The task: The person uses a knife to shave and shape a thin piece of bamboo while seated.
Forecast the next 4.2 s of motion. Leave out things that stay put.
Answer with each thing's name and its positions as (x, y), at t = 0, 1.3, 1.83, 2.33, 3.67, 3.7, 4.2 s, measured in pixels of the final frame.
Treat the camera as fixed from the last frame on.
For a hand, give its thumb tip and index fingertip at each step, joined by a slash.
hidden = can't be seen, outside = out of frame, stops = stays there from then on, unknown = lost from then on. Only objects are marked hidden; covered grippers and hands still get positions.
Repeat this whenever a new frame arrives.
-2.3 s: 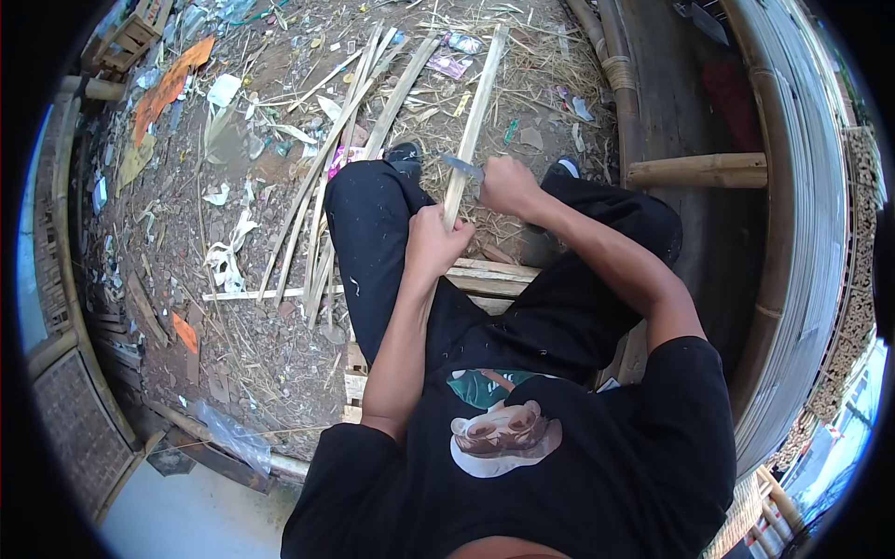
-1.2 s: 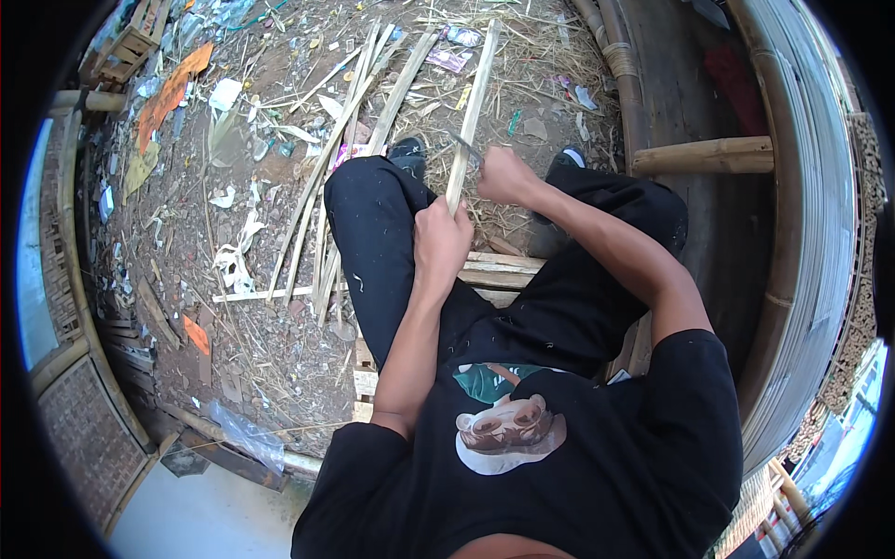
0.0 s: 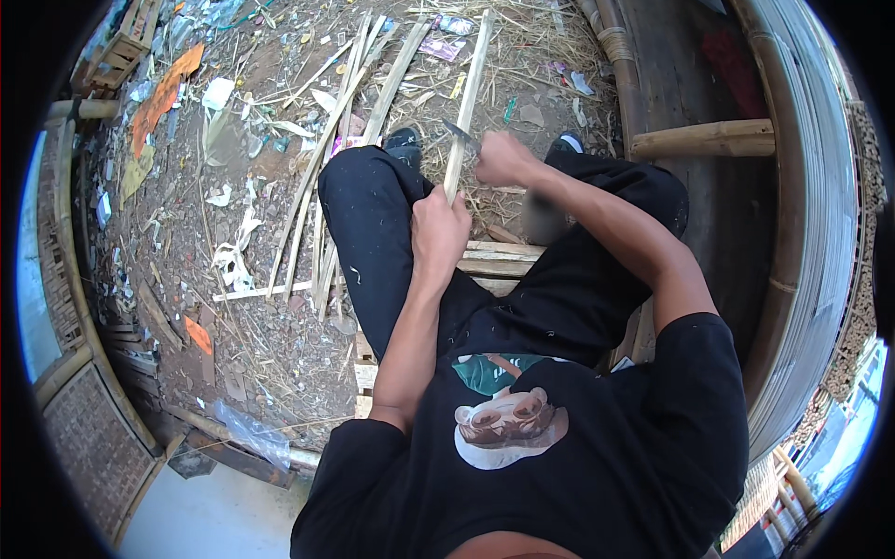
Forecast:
long pale bamboo strip: (461, 129) (465, 156) (470, 159) stops
knife with pink handle: (475, 145) (502, 127) (497, 126) (499, 124) (480, 148) (485, 138) (485, 131)
left hand: (461, 190)/(449, 200) (476, 185)/(466, 196) stops
right hand: (484, 166)/(491, 159) (498, 114)/(504, 133) (492, 125)/(498, 139) (492, 119)/(496, 130) (488, 129)/(490, 134) (487, 132)/(490, 137) (489, 130)/(499, 136)

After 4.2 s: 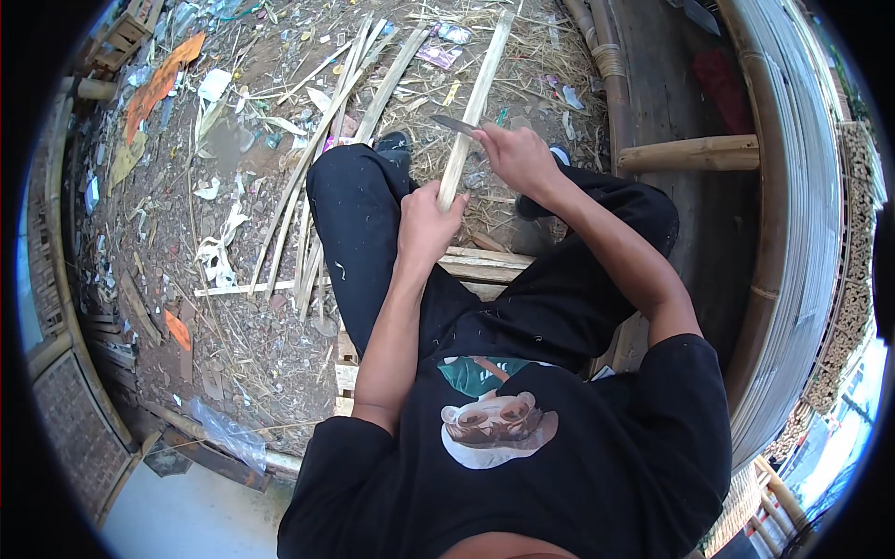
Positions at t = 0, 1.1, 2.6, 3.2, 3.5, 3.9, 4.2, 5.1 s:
knife with pink handle: (475, 133) (470, 147) (474, 135) (492, 144) (491, 131) (486, 147) (490, 131) (485, 152)
right hand: (479, 132)/(489, 138) (472, 144)/(475, 149) (486, 129)/(463, 109) (498, 143)/(475, 124) (497, 132)/(477, 109) (489, 144)/(468, 126) (492, 135)/(467, 113) (489, 144)/(469, 127)

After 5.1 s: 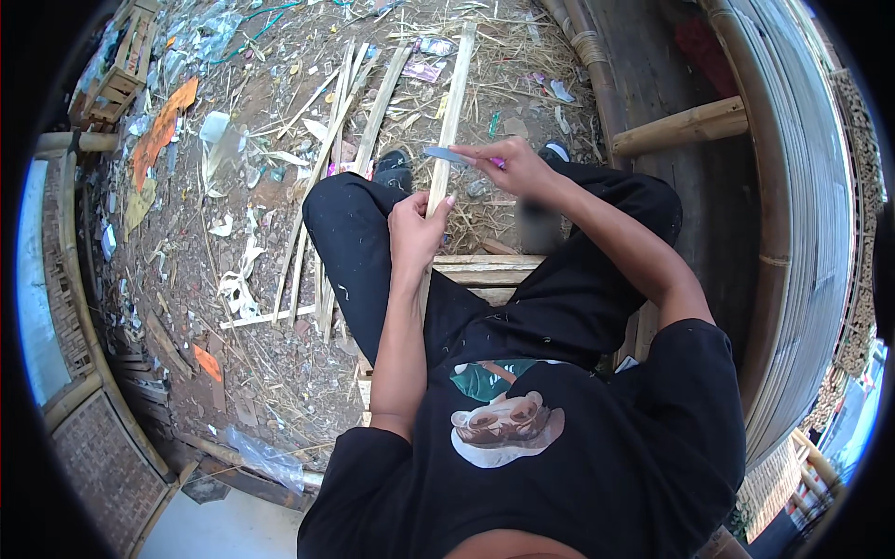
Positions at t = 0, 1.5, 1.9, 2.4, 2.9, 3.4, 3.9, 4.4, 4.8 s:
right hand: (476, 152)/(453, 138) (470, 159)/(446, 143) (464, 169)/(443, 153) (468, 155)/(447, 138) (459, 163)/(441, 146) (463, 166)/(443, 147) (465, 167)/(440, 149) (465, 152)/(443, 134) (463, 159)/(441, 138)

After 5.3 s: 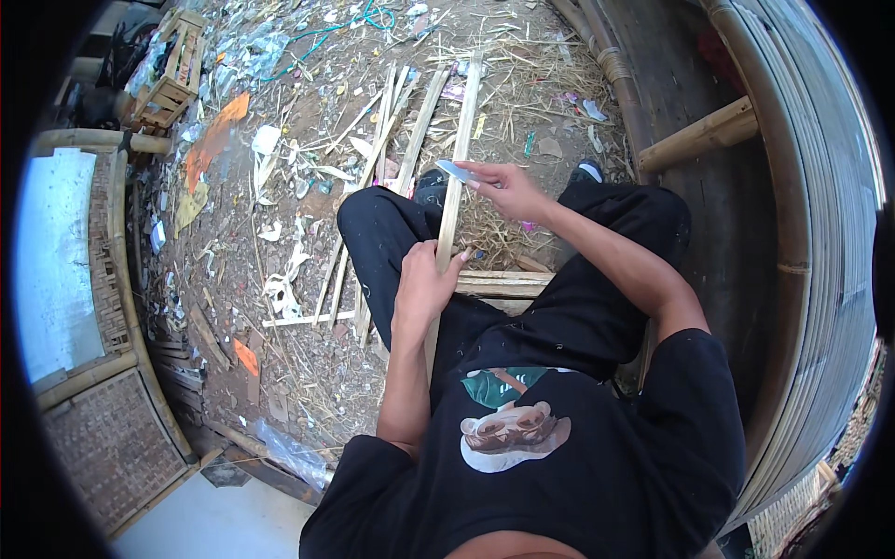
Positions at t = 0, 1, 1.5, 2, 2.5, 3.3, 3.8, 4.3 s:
long pale bamboo strip: (452, 207) (471, 173) (471, 174) (475, 177) stops
knife with pink handle: (478, 184) (511, 145) (504, 136) (511, 138) (505, 147) stops
left hand: (466, 251)/(443, 243) (470, 238)/(473, 254) stops
right hand: (470, 177)/(456, 156) (505, 137)/(512, 157) (502, 132)/(513, 145) (512, 119)/(524, 140) (498, 139)/(514, 154) (500, 142)/(512, 158) (499, 142)/(518, 167) (498, 140)/(520, 163)

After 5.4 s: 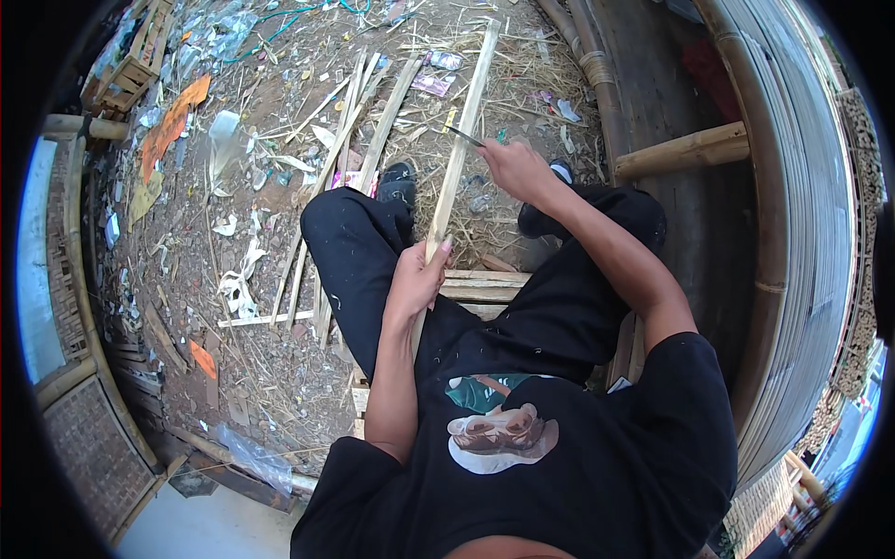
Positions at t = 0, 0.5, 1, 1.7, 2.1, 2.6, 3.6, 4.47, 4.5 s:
knife with pink handle: (485, 148) (489, 157) (504, 138) (488, 152) (496, 160) (491, 160) (508, 111) (495, 128) (495, 128)
left hand: (448, 236)/(447, 262) (450, 239)/(448, 264) (449, 236)/(448, 262) (471, 252)/(449, 263) (474, 258)/(449, 265) (463, 252)/(442, 257) (442, 247)/(443, 267) stops
right hand: (480, 146)/(494, 153) (480, 145)/(500, 168) (498, 121)/(503, 147) (482, 145)/(495, 169) (487, 154)/(499, 179) (491, 152)/(497, 182) (504, 103)/(493, 115) (489, 121)/(498, 141) (489, 123)/(497, 143)

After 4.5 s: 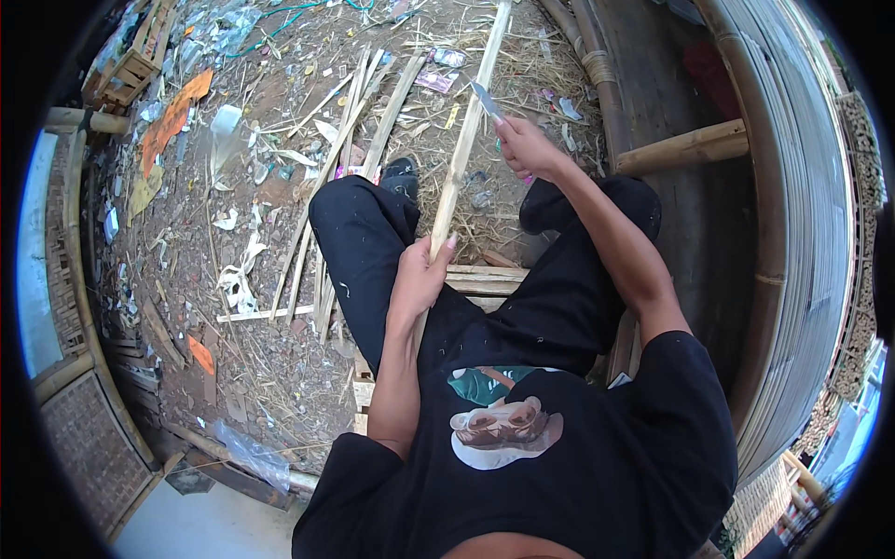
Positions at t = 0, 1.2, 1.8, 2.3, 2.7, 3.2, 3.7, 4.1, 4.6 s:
knife with pink handle: (501, 122) (485, 135) (489, 159) (508, 90) (501, 96) (510, 108) (525, 93) (505, 85) (502, 111)
left hand: (452, 236)/(449, 257) (454, 232)/(450, 248) (462, 236)/(448, 249) (469, 241)/(451, 253) (470, 246)/(445, 258) (466, 242)/(449, 255) (457, 232)/(450, 251) (463, 235)/(456, 250) (452, 233)/(453, 250)
right hand: (495, 117)/(502, 136) (476, 130)/(488, 149) (486, 153)/(495, 175) (504, 81)/(505, 103) (497, 89)/(504, 110) (507, 100)/(514, 122) (525, 79)/(522, 103) (501, 78)/(506, 101) (502, 98)/(510, 123)

